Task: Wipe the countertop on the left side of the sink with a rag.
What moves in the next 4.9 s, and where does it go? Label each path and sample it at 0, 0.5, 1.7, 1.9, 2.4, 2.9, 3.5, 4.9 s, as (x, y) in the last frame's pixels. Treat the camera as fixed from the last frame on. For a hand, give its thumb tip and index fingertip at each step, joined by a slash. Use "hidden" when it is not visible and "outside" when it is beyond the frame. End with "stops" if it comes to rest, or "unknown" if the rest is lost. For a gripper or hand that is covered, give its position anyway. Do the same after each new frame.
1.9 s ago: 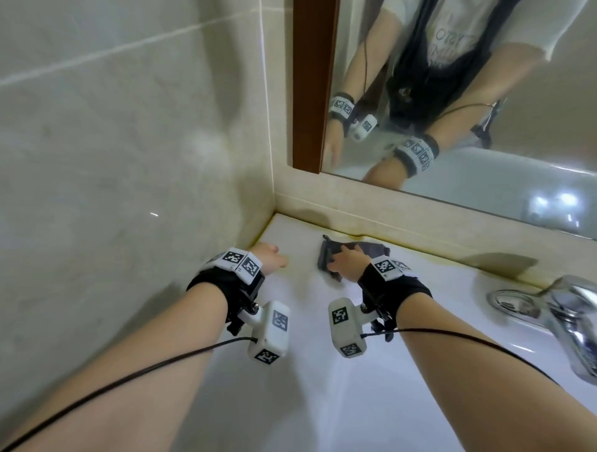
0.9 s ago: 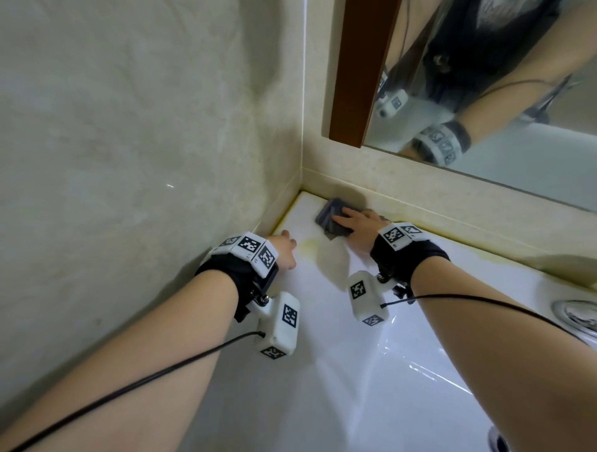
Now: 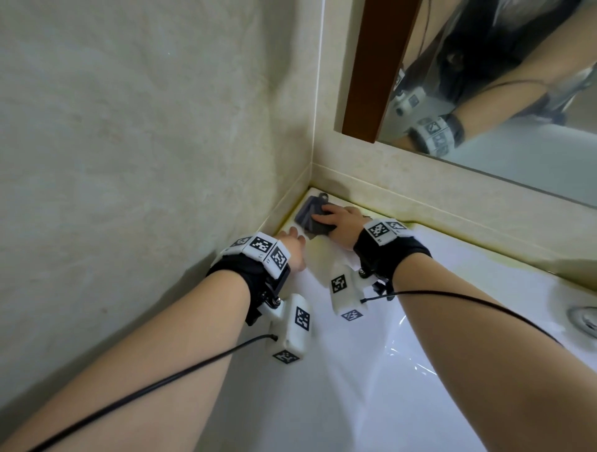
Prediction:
dark gray rag: (316, 215) (326, 223) (293, 233) (312, 224) (294, 230) (302, 239) (324, 247) (334, 241)
left hand: (299, 257)/(298, 236) (300, 259)/(297, 236) (285, 272)/(276, 255) (283, 277)/(275, 252) (287, 279)/(277, 253) (288, 282)/(274, 253) (285, 290)/(274, 254) (288, 295)/(274, 258)
right hand: (325, 227)/(311, 214) (336, 234)/(322, 220) (300, 248)/(289, 231) (316, 239)/(308, 223) (302, 245)/(292, 225) (306, 253)/(305, 232) (328, 262)/(326, 241) (344, 259)/(333, 234)

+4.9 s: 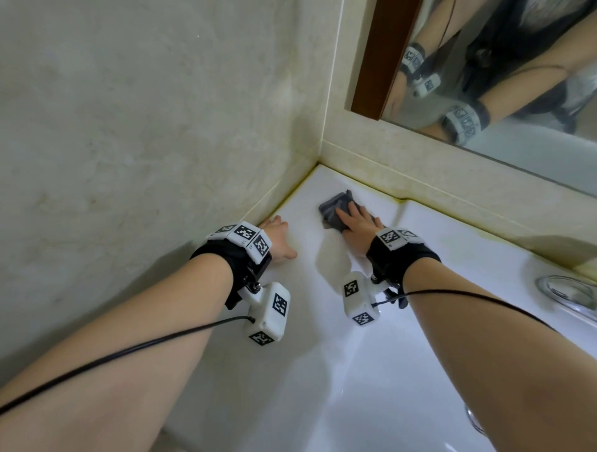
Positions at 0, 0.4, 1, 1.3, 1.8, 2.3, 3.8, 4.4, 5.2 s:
dark gray rag: (338, 211) (307, 214) (300, 212) (296, 211) (315, 209) (328, 213) (295, 236) (279, 231) (300, 220)
left hand: (293, 250)/(283, 220) (283, 257)/(270, 231) (276, 263)/(263, 226) (277, 267)/(263, 223) (277, 267)/(264, 227) (276, 269)/(264, 229) (264, 282)/(252, 249) (258, 281)/(248, 253) (255, 285)/(249, 252)
right hand: (345, 226)/(337, 205) (303, 237)/(307, 212) (287, 237)/(294, 211) (278, 236)/(287, 211) (298, 234)/(304, 212) (318, 242)/(318, 218) (275, 265)/(287, 234) (258, 259)/(271, 230) (285, 249)/(290, 225)

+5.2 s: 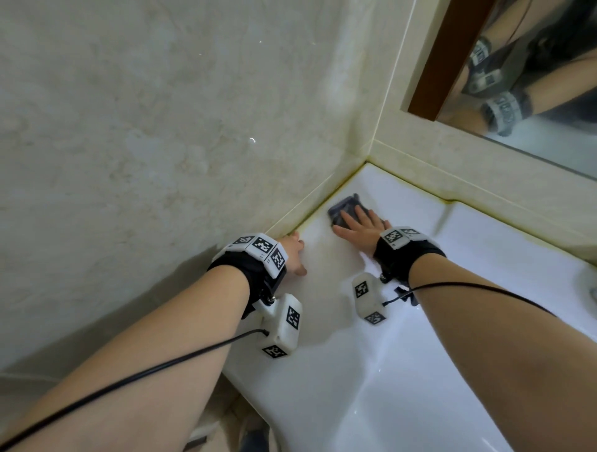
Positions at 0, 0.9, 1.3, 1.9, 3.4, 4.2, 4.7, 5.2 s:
dark gray rag: (348, 212) (349, 219) (338, 223) (333, 234) (378, 244) (322, 242) (342, 233) (324, 230)
left hand: (305, 265)/(299, 236) (302, 272)/(299, 240) (300, 278)/(297, 241) (307, 287)/(297, 243) (300, 295)/(297, 250) (287, 298)/(288, 259) (280, 298)/(281, 259) (280, 300)/(280, 260)
right hand: (333, 237)/(337, 216) (333, 242)/(338, 221) (333, 258)/(325, 235) (324, 264)/(319, 243) (356, 271)/(368, 242) (299, 268)/(314, 239) (319, 254)/(334, 230) (309, 259)/(314, 236)

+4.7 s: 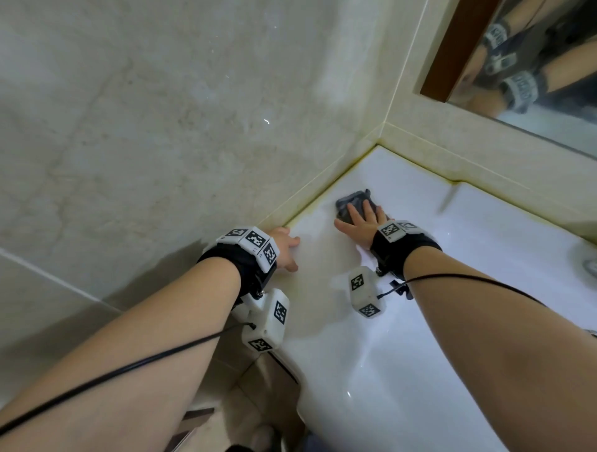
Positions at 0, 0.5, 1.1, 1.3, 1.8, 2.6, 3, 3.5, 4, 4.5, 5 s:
dark gray rag: (354, 207) (338, 204) (336, 208) (322, 214) (341, 213) (322, 235) (358, 234) (349, 242) (320, 244) (320, 236) (328, 222)
left hand: (297, 263)/(298, 229) (297, 265)/(297, 230) (296, 268)/(297, 232) (294, 269)/(296, 234) (286, 276)/(290, 238) (291, 285)/(292, 240) (292, 293)/(289, 243) (293, 296)/(290, 245) (292, 303)/(290, 246) (287, 305)/(274, 240) (283, 301)/(268, 242)
right hand: (333, 226)/(346, 206) (324, 230)/(328, 211) (322, 235)/(326, 216) (303, 237)/(315, 214) (323, 235)/(332, 216) (297, 260)/(315, 233) (338, 260)/(346, 234) (328, 269)/(338, 242) (296, 271)/(312, 242) (298, 263)/(312, 234) (305, 245)/(320, 221)

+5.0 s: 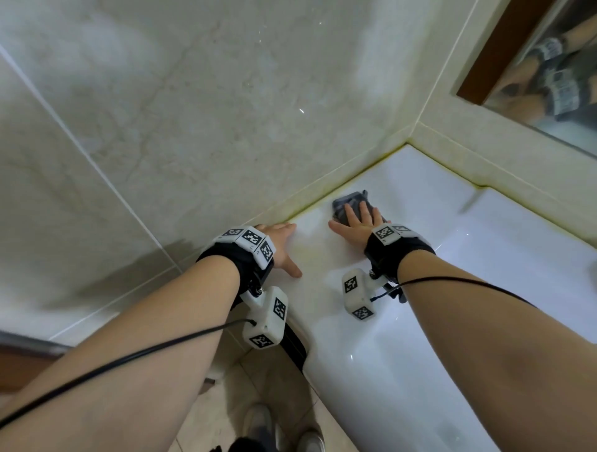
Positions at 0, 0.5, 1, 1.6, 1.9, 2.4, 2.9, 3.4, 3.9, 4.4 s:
dark gray rag: (351, 208) (344, 204) (323, 211) (311, 220) (329, 219) (334, 220) (310, 226) (285, 237) (290, 235) (315, 233)
left hand: (300, 273)/(292, 220) (297, 278)/(291, 223) (293, 283)/(285, 223) (293, 284)/(276, 225) (291, 282)/(266, 238) (291, 280)/(264, 244) (289, 281)/(259, 237) (285, 295)/(261, 243) (283, 294)/(258, 230) (285, 294)/(261, 232)
right hand: (327, 226)/(343, 207) (325, 224)/(336, 206) (311, 237)/(314, 217) (302, 248)/(305, 227) (310, 240)/(321, 219) (321, 245)/(326, 223) (305, 255)/(301, 233) (269, 267)/(276, 237) (275, 262)/(284, 233) (301, 259)/(308, 236)

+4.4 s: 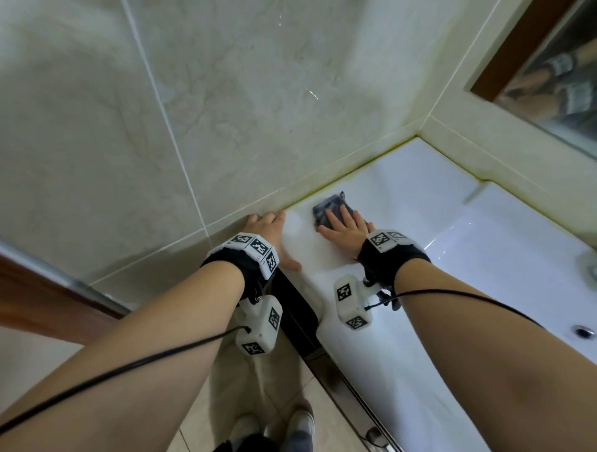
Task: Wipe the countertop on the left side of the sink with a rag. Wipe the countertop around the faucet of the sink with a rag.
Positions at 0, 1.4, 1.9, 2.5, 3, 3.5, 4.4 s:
dark gray rag: (331, 211) (353, 236) (354, 245) (349, 252) (328, 259) (372, 253) (496, 201)
left hand: (301, 265)/(279, 207) (299, 262)/(300, 222) (299, 259)/(304, 235) (299, 260)/(305, 234) (300, 262)/(301, 241) (317, 250)/(319, 233) (441, 213)/(443, 191)
right hand: (317, 233)/(323, 215) (332, 255)/(345, 235) (344, 269)/(348, 242) (340, 286)/(345, 247) (322, 295)/(324, 252) (386, 278)/(370, 249) (507, 223)/(485, 193)

